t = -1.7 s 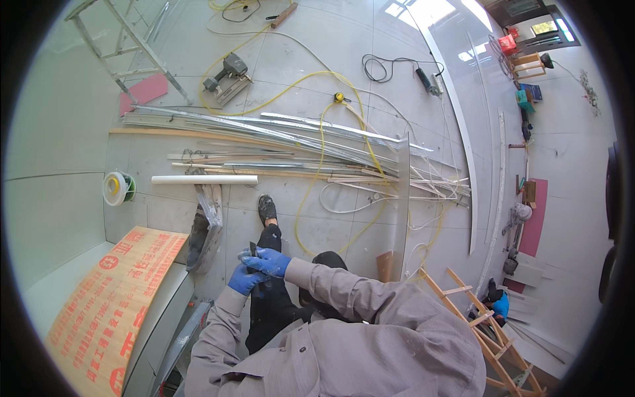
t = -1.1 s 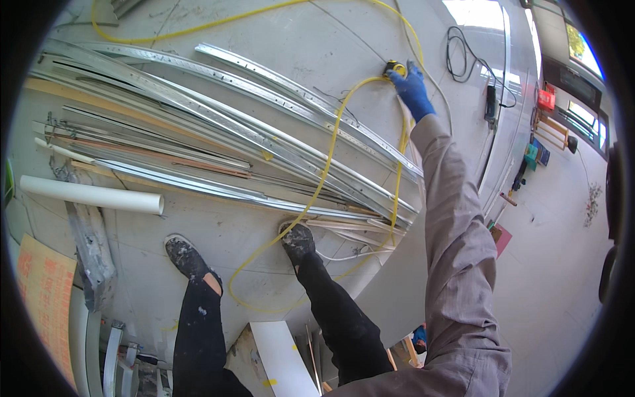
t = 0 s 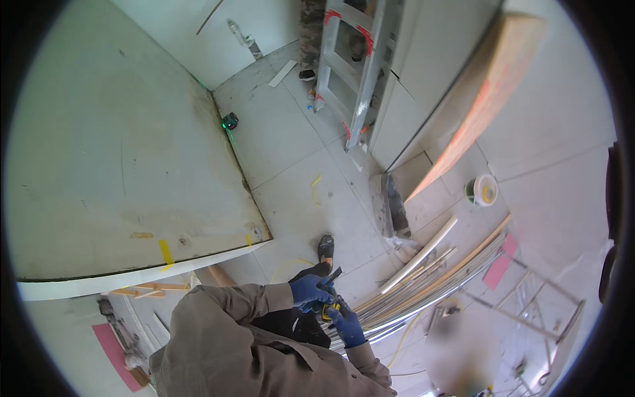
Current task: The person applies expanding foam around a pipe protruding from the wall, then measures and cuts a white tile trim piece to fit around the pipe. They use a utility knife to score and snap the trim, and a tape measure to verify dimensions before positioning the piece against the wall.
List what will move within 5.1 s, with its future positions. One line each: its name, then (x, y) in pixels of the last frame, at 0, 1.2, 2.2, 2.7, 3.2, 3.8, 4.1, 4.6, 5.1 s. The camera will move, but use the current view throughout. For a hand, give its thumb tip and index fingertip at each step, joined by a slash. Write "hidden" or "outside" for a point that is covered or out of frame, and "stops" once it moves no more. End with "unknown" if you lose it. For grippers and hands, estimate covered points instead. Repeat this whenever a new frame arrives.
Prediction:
yellow and black tape measure: (330, 311) hidden (258, 33) (299, 70) (296, 70) (305, 64) (307, 68) (309, 66) (305, 71)
blue and black utility knife: (328, 281) (217, 115) (268, 93) stops
left hand: (333, 300)/(335, 299) (219, 107)/(220, 109) (258, 62)/(256, 60) (251, 55)/(253, 55) (253, 52)/(253, 54) (254, 50)/(251, 53) (252, 50)/(252, 53) (251, 49)/(251, 50) (251, 47)/(251, 47)
right hand: (332, 306)/(329, 299) (305, 66)/(311, 69) (269, 34)/(269, 32) (297, 66)/(298, 66) (296, 65)/(298, 66) (301, 57)/(303, 58) (302, 59)/(304, 60) (298, 56)/(301, 57) unknown

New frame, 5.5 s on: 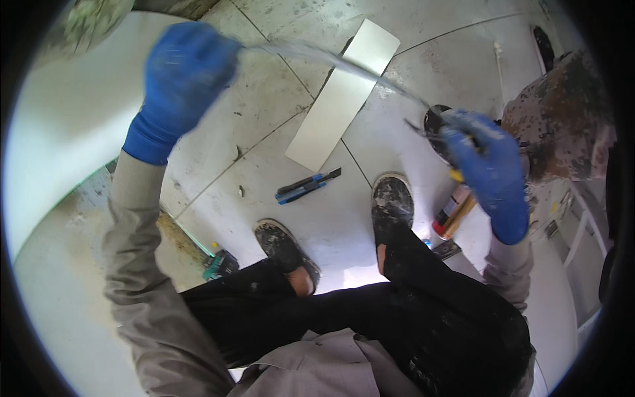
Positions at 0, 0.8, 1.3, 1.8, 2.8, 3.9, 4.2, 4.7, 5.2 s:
yellow and black tape measure: (459, 164) (270, 251) (267, 225) (281, 202) (256, 211) (253, 211) (259, 213) (257, 212) (262, 210)
blue and black utility knife: (306, 186) (306, 186) (357, 186) (358, 176) (420, 71) (376, 110) (407, 124) (387, 128) (377, 123)
long white trim piece: (341, 94) (341, 94) (341, 94) (341, 94) (347, 121) (349, 132) stops
left hand: (225, 58)/(235, 42) (251, 211)/(263, 209) (268, 185)/(277, 190) (282, 165)/(292, 167) (262, 175)/(268, 179) (272, 180)/(277, 176) (277, 181)/(282, 177) (273, 181)/(276, 179) (272, 184)/(276, 182)
right hand: (453, 135)/(446, 128) (269, 231)/(280, 234) (347, 211)/(342, 203) (346, 169)/(380, 159) (416, 75)/(416, 73) (356, 114)/(360, 105) (391, 134)/(396, 110) (378, 133)/(384, 120) (371, 129)/(379, 118)

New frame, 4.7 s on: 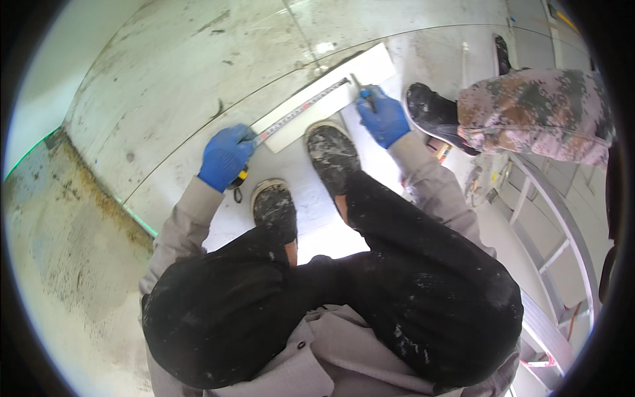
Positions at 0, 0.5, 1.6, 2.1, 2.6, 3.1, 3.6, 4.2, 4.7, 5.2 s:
yellow and black tape measure: (238, 177) (242, 174) (156, 169) stops
blue and black utility knife: (366, 97) (360, 91) (352, 89) (358, 91) (371, 101) (376, 89) (366, 85) (370, 93) (374, 111) (393, 120)
long white trim piece: (322, 97) (322, 97) (326, 89) (327, 100) (332, 100) (332, 95) (332, 99) (336, 102) (334, 98) (323, 87)
left hand: (251, 143)/(251, 141) (248, 146)/(251, 144) (316, 113)/(317, 82) (344, 111)/(335, 72) (350, 108)/(340, 69) (352, 106)/(340, 68) (352, 107)/(343, 69) (351, 106)/(343, 68) (352, 105)/(340, 69) (343, 106)/(335, 64)
right hand: (361, 100)/(363, 90) (356, 96)/(359, 88) (349, 96)/(356, 89) (354, 102)/(361, 94) (365, 110)/(372, 104) (369, 98)/(373, 97) (360, 93)/(369, 89) (365, 103)/(373, 100) (369, 114)/(377, 111) (385, 102)/(404, 87)

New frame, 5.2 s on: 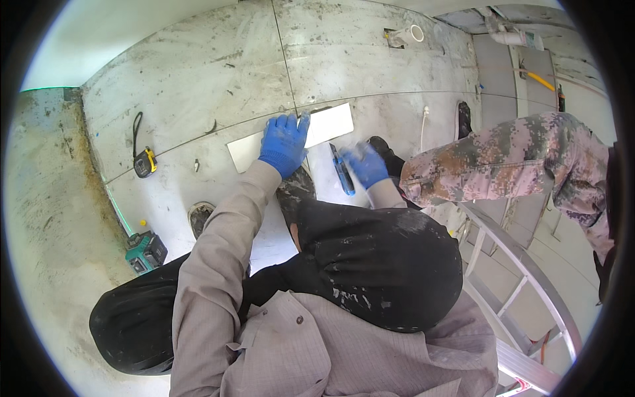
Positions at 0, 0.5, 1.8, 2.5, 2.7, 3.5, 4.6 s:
long white trim piece: (292, 136) (281, 136) (223, 50) (256, 11) outside outside outside
left hand: (303, 151)/(303, 116) (294, 149)/(283, 107) (196, 29)/(199, 21) outside outside outside outside
right hand: (340, 153)/(359, 144) (333, 106)/(338, 99) (347, 90)/(354, 79) (265, 25)/(264, 20) (266, 4)/outside (254, 4)/(254, 4) outside

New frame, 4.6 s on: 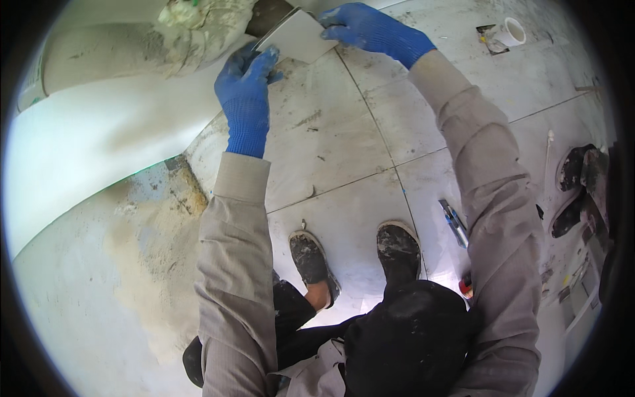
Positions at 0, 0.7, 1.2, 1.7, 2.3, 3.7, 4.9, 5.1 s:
blue and black utility knife: (454, 224) (454, 224) (454, 224) (454, 224) (454, 224) (457, 224) (444, 194) (423, 200)
long white trim piece: (297, 38) (284, 28) (279, 28) (282, 31) (286, 26) (283, 25) (358, 170) (390, 202)
left hand: (266, 51)/(258, 43) (249, 35)/(241, 33) (241, 37)/(233, 35) (248, 38)/(241, 33) (282, 36)/(268, 29) (265, 39)/(259, 40) (342, 149)/(338, 147) (382, 196)/(384, 180)
right hand: (322, 36)/(321, 27) (301, 48)/(304, 59) (305, 33)/(306, 38) (307, 27)/(308, 36) (273, 14)/(295, 3) (462, 228)/(479, 202) (427, 197)/(423, 180) (407, 193)/(401, 183)

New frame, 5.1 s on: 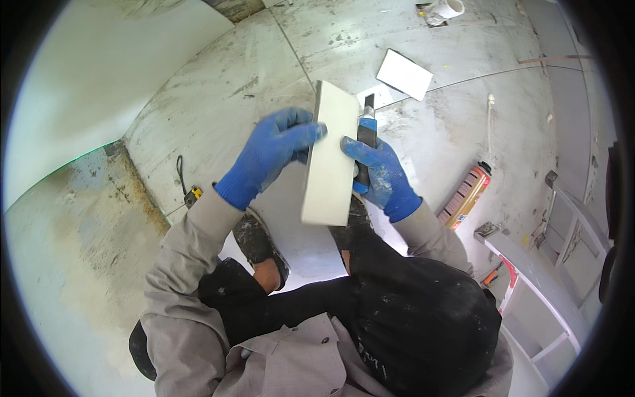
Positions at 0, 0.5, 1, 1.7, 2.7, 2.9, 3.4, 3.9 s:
blue and black utility knife: (365, 147) (383, 180) (377, 208) (369, 203) (370, 191) (384, 170) (445, 133) (474, 108)
long white trim piece: (330, 154) (336, 158) (357, 175) (362, 175) (359, 173) (365, 174) (354, 176) (355, 175)
left hand: (322, 145)/(323, 134) (311, 196)/(305, 174) (334, 212)/(326, 200) (335, 212)/(329, 207) (335, 211)/(327, 208) (338, 210)/(329, 207) (335, 214)/(326, 207) (335, 207)/(331, 203)
right hand: (347, 142)/(340, 137) (380, 184)/(376, 175) (382, 220)/(377, 201) (375, 210)/(381, 188) (378, 198)/(380, 173) (393, 173)/(395, 158) (449, 134)/(447, 122) (452, 112)/(453, 98)

